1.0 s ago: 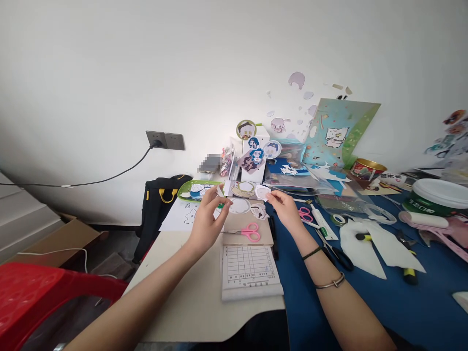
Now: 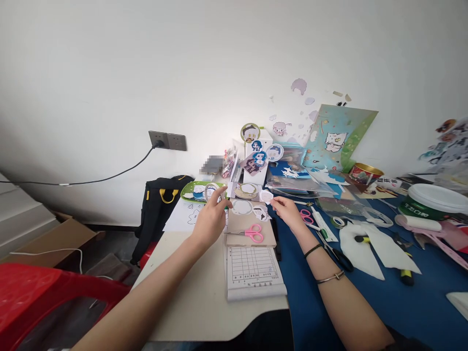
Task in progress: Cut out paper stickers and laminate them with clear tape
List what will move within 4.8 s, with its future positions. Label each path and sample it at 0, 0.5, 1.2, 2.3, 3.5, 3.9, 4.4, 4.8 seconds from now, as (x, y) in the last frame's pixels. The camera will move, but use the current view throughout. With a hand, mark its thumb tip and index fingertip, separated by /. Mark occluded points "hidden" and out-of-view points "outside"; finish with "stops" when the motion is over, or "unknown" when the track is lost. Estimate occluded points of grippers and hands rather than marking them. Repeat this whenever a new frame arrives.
thin roll of tape: (230, 192) (230, 191) (232, 191) (264, 198) (271, 201) (270, 202) (265, 214) (256, 227)
small paper sticker cutout: (266, 196) (260, 212) (261, 211) hidden (263, 211) (263, 211) (263, 211) hidden
left hand: (218, 210)/(230, 209) (217, 216)/(232, 210) (232, 214)/(236, 211) (237, 210)/(240, 198) (230, 206)/(230, 212) (232, 207)/(233, 214) (240, 212)/(240, 218) (243, 213)/(245, 221)
right hand: (270, 200)/(269, 205) (265, 210)/(268, 217) (267, 206)/(271, 215) (273, 195)/(275, 190) (278, 193)/(278, 190) (276, 194)/(276, 191) (265, 204)/(267, 204) (250, 213)/(255, 213)

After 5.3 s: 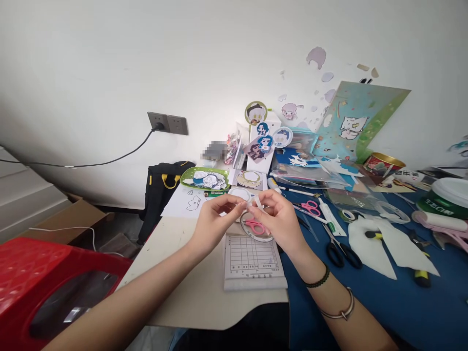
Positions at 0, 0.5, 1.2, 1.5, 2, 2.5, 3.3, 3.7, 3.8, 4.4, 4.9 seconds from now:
thin roll of tape: (257, 222) (254, 231) (254, 233) (254, 232) (255, 232) (258, 232) (263, 208) (258, 214) (255, 212) (242, 194) (229, 176)
left hand: (246, 205)/(247, 208) (240, 201)/(241, 209) (245, 204)/(245, 212) (245, 203)/(245, 212) (246, 204)/(247, 212) (249, 207)/(251, 210) (246, 210)/(245, 232) (247, 214)/(249, 225) (247, 211)/(250, 221) (226, 182)/(226, 187) (227, 182)/(225, 188)
right hand: (248, 208)/(258, 207) (250, 210)/(249, 217) (248, 209)/(249, 219) (248, 210)/(248, 218) (248, 209)/(247, 216) (250, 209)/(250, 217) (251, 224)/(248, 223) (256, 215)/(248, 207) (256, 211)/(260, 184) (270, 203)/(263, 207) (261, 225)/(257, 231)

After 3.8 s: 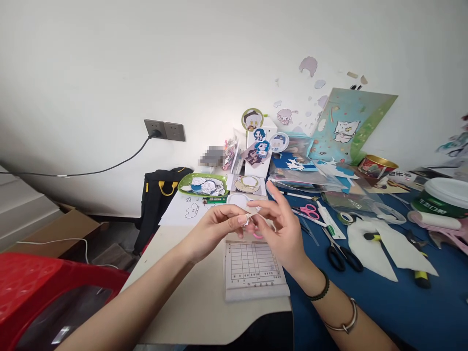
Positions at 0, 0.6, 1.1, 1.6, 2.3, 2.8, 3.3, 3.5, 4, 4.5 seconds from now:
small pink-handled scissors: (256, 233) (256, 233) (252, 233) (270, 222) (265, 230) (265, 229) (262, 231) (262, 230) (279, 220) (250, 228)
thin roll of tape: (256, 218) (242, 200) (229, 182) (232, 182) (236, 212) (236, 212) (236, 214) (235, 214) (234, 210) (228, 205)
left hand: (248, 217)/(251, 228) (225, 188)/(225, 193) (226, 189)/(224, 194) (231, 193)/(228, 199) (242, 205)/(240, 211) (242, 206)/(242, 212) (241, 207)/(240, 214) (240, 208)/(240, 214) (241, 210)/(241, 214) (233, 198)/(231, 203)
right hand: (256, 216)/(260, 189) (270, 208)/(263, 213) (262, 230)/(257, 237) (263, 236)/(254, 216) (254, 236)/(244, 235) (257, 237)/(246, 238) (252, 238)/(240, 236) (251, 236)/(240, 234) (268, 226)/(257, 212) (250, 241)/(252, 237)

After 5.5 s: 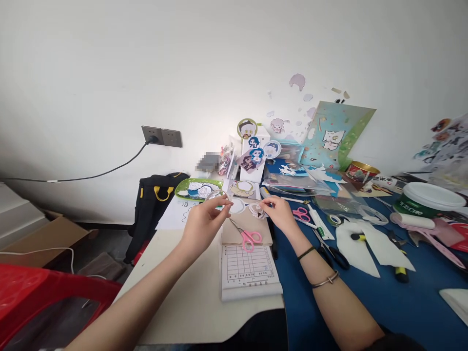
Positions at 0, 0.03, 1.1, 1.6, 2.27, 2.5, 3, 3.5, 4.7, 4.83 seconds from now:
thin roll of tape: hidden hidden (273, 190) (272, 192) (260, 198) (255, 203) (250, 209) (259, 220) (249, 234) (249, 235)
large round white paper cutout: (237, 206) (237, 206) (237, 206) (234, 206) (239, 208) (239, 217) (239, 224) (242, 236) (229, 216) (228, 217)
left hand: (232, 206)/(232, 208) (231, 206)/(232, 208) (223, 211)/(236, 208) (223, 210)/(229, 213) (236, 206)/(226, 214) (241, 212)/(238, 216) (242, 213)/(242, 219) (246, 221)/(248, 227) (234, 206)/(241, 207) (233, 205)/(241, 207)
right hand: (262, 203)/(261, 207) (261, 204)/(261, 208) (271, 192)/(270, 200) (272, 191)/(272, 200) (258, 203)/(259, 199) (251, 212)/(254, 204) (260, 202)/(251, 202) (273, 199)/(268, 200) (249, 217)/(256, 216) (248, 217)/(256, 216)

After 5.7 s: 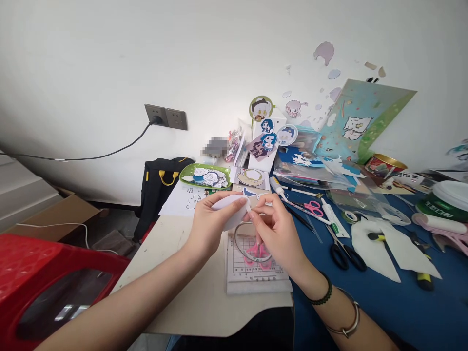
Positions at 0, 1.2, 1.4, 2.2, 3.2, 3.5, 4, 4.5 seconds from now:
small pink-handled scissors: (257, 253) (257, 253) (257, 253) (257, 253) (257, 253) (252, 268) (271, 222) (278, 220)
thin roll of tape: (253, 242) (280, 201) (279, 201) (265, 203) (229, 198) (218, 190) stops
large round white paper cutout: (233, 212) (245, 226) (242, 227) (233, 231) (224, 198) (216, 191) stops
left hand: (248, 198)/(241, 199) (222, 194)/(243, 189) (244, 201)/(250, 214) (250, 234)/(246, 232) (240, 191)/(245, 190) (236, 187)/(236, 183) (225, 179)/(230, 177) (229, 181)/(231, 184)
right hand: (252, 212)/(259, 210) (271, 230)/(272, 246) (268, 236)/(268, 255) (254, 234)/(249, 245) (270, 236)/(269, 243) (267, 269)/(258, 267) (274, 225)/(262, 219) (284, 216)/(273, 215)

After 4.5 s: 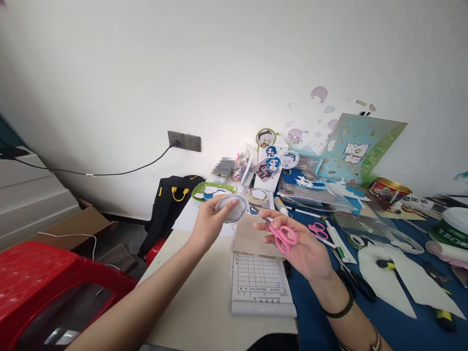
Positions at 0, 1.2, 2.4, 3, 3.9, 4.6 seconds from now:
small pink-handled scissors: (279, 234) (287, 228) (283, 246) (284, 248) (268, 240) (268, 245)
thin roll of tape: (230, 208) (240, 214) (245, 226) (245, 228) (223, 202) (235, 221)
large round white paper cutout: (230, 210) (240, 218) (247, 235) (248, 238) (244, 216) (263, 222)
left hand: (238, 200)/(240, 202) (249, 213)/(245, 212) (258, 229)/(256, 232) (258, 232)/(254, 234) (239, 214)/(244, 221) (250, 234)/(264, 231)
right hand: (286, 233)/(276, 231) (279, 234)/(274, 221) (275, 258)/(270, 258) (274, 265)/(270, 259) (268, 253)/(270, 251) (270, 226)/(264, 233)

